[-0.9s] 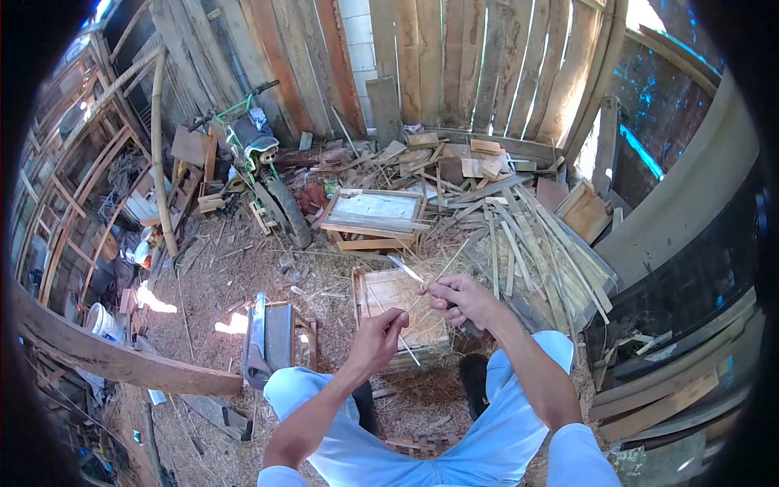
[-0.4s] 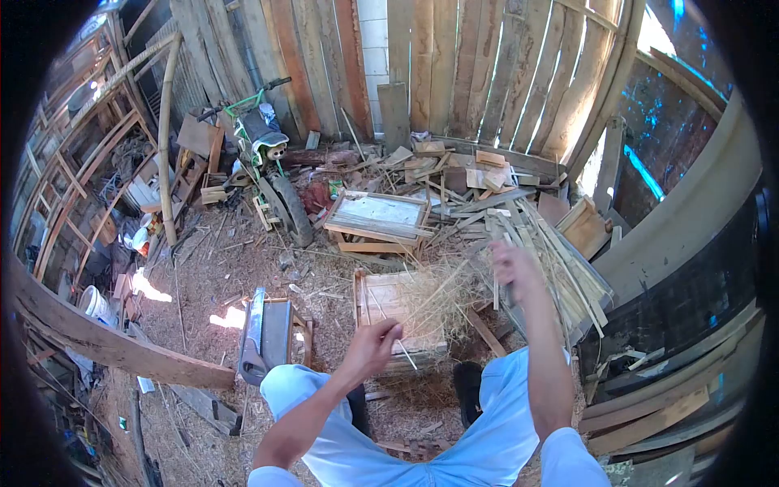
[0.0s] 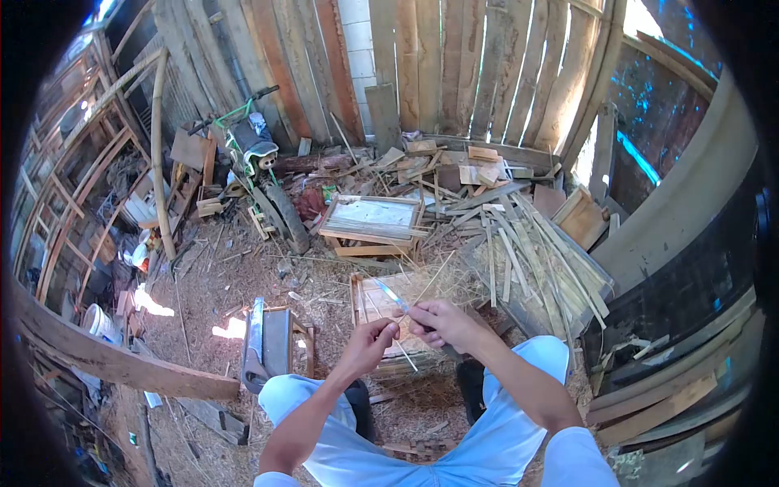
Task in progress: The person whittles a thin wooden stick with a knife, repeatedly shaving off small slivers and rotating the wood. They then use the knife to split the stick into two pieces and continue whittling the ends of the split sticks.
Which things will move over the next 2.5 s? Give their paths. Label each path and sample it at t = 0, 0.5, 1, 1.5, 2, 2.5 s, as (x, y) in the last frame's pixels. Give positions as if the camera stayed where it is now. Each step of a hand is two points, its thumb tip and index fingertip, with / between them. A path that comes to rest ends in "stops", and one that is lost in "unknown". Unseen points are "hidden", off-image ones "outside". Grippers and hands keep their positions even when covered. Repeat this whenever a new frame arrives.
knife with dark handle: (414, 317) (514, 259) (446, 286) (426, 307) (507, 269) (438, 285)
right hand: (419, 304)/(407, 309) (500, 247)/(489, 244) (448, 276)/(433, 279) (431, 298)/(425, 303) (496, 246)/(485, 247) (442, 278)/(433, 287)

